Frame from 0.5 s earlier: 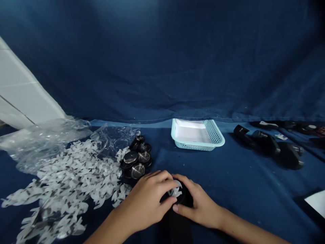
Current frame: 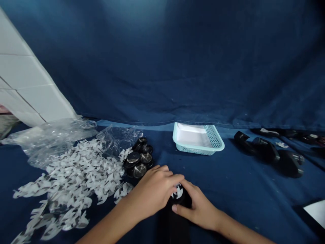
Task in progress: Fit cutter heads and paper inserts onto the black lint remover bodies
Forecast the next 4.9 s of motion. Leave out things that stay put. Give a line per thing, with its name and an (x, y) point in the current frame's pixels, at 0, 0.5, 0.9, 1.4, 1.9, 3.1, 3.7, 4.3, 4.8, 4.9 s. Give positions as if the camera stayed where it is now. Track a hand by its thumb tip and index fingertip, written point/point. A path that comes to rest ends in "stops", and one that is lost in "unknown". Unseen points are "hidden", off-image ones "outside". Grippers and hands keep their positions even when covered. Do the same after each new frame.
left hand: (173, 186)/(181, 190) (170, 191)/(176, 195) (172, 189)/(183, 186) (171, 177)/(174, 184) (167, 189)/(175, 202) (165, 190)/(175, 199) (163, 187)/(176, 188) (163, 190)/(176, 202) (163, 188)/(179, 194) (163, 189)/(180, 195)
right hand: (175, 210)/(171, 182) (175, 209)/(171, 183) (175, 209)/(171, 185) (176, 210)/(174, 175) (175, 210)/(174, 175) (175, 210)/(173, 179) stops

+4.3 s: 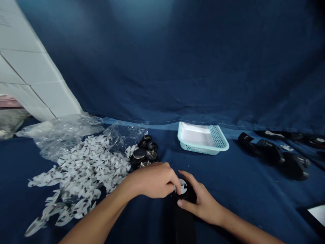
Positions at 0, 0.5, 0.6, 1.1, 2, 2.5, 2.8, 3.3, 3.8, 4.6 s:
white fan-shaped insert: (181, 187) (180, 188) (180, 188) (180, 188) (180, 187) (181, 188) (180, 187) (180, 187) (175, 191) (174, 190)
left hand: (170, 185)/(182, 196) (170, 183)/(185, 189) (170, 183)/(186, 190) (171, 182)/(181, 185) (173, 181)/(182, 185) (175, 185)/(185, 188) (172, 180)/(181, 184) (175, 182)/(184, 182) (174, 184)/(184, 192) (170, 180)/(178, 190)
right hand: (180, 205)/(179, 173) (180, 205)/(178, 174) (180, 205)/(178, 174) (181, 204)/(178, 174) (180, 205)/(178, 175) (180, 205)/(178, 175) (180, 204)/(178, 176) (181, 205)/(177, 176) (179, 205)/(176, 180) (180, 205)/(176, 179)

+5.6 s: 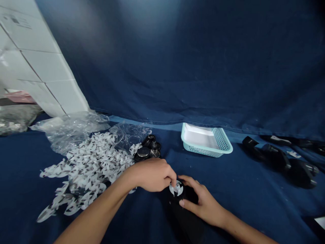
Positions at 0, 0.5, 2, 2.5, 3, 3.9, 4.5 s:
white fan-shaped insert: (176, 188) (176, 193) (170, 196) stops
white fan-shaped insert: hidden hidden (128, 149) (130, 149) (165, 146) (156, 175) hidden
left hand: (169, 178)/(177, 191) (174, 191)/(187, 202) unknown
right hand: (182, 203)/(179, 179) (180, 205)/(178, 178) (121, 151)/(121, 147) (128, 149)/(129, 144) (168, 148)/(168, 147) (207, 194)/(200, 192) (190, 233)/(188, 189)

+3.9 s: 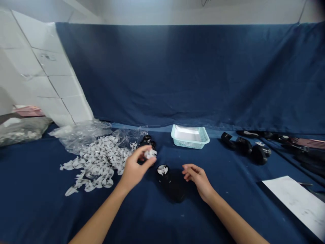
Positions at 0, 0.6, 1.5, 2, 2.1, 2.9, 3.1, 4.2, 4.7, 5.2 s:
black lint remover body: (171, 183) (171, 182) (176, 180) (172, 177) (172, 178) (177, 182) (177, 182) (177, 182) (184, 185) (189, 182)
white fan-shaped insert: (162, 169) (162, 170) (177, 164) (181, 166) (180, 165) (177, 164) (177, 164) (177, 164) (186, 167) (189, 163)
round black cutter head: hidden hidden (165, 160) (169, 164) (169, 164) (169, 165) (169, 165) (169, 164) (171, 164) (172, 164)
left hand: (153, 158)/(151, 147) (150, 144)/(147, 139) (170, 163)/(171, 153) (174, 167)/(174, 157) (174, 168)/(175, 159) (174, 168)/(174, 159) (173, 167)/(173, 158) (173, 165)/(172, 154) (169, 159)/(173, 155) (170, 164)/(172, 154)
right hand: (185, 166)/(182, 168) (174, 190)/(173, 166) (187, 172)/(185, 171) (200, 173)/(202, 158) (201, 174)/(202, 158) (203, 176)/(206, 165) (203, 176)/(206, 165) (184, 172)/(186, 157) (185, 177)/(186, 162) (196, 168)/(188, 166)

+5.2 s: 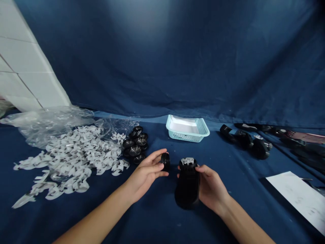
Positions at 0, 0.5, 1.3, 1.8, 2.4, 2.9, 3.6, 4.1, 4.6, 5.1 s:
black lint remover body: (187, 184) (204, 178) (198, 180) (194, 180) (192, 181) (192, 182) (192, 182) (191, 182) (189, 183) (187, 183)
white fan-shaped insert: (187, 161) (193, 157) (183, 167) (180, 171) hidden hidden hidden hidden hidden hidden
round black cutter head: (165, 162) (164, 161) (171, 165) (175, 171) (176, 173) (177, 174) (177, 174) (176, 174) (174, 174) (173, 173)
left hand: (163, 163)/(166, 149) (166, 169)/(165, 152) (172, 175)/(172, 156) (176, 180)/(177, 160) (177, 183)/(178, 161) (178, 184)/(178, 162) (178, 185)/(178, 163) (177, 185)/(177, 163) (176, 185)/(177, 164) (175, 181)/(178, 164)
right hand: (195, 168)/(186, 164) (202, 157)/(192, 158) (192, 167)/(191, 158) (189, 172)/(188, 161) (189, 176)/(188, 164) (188, 179)/(189, 166) (188, 181)/(189, 167) (187, 184)/(189, 168) (185, 188)/(187, 170) (184, 190)/(185, 171)

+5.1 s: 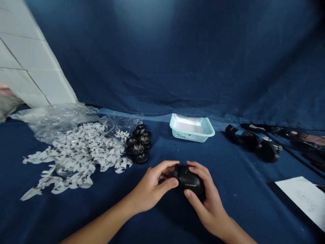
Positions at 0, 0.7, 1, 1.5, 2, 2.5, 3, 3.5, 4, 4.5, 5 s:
black lint remover body: (191, 184) (190, 185) (192, 184) (193, 186) (196, 193) (196, 194) (196, 194) (196, 194) (196, 194) (192, 194) (194, 195)
left hand: (179, 181)/(181, 164) (177, 173)/(182, 168) (180, 179)/(182, 169) (183, 191)/(181, 166) (179, 191)/(184, 169) (181, 193)/(185, 171) (183, 190)/(184, 170) (179, 190)/(182, 166) (183, 199)/(182, 170) (171, 163)/(175, 169) (178, 177)/(179, 169)
right hand: (187, 191)/(189, 171) (186, 195)/(186, 175) (188, 192)/(188, 172) (190, 180)/(188, 168) (190, 174)/(187, 166) (191, 173)/(187, 165) (190, 174)/(186, 165) (190, 173)/(185, 166) (191, 171)/(186, 165) (187, 180)/(185, 168) (187, 178)/(185, 169)

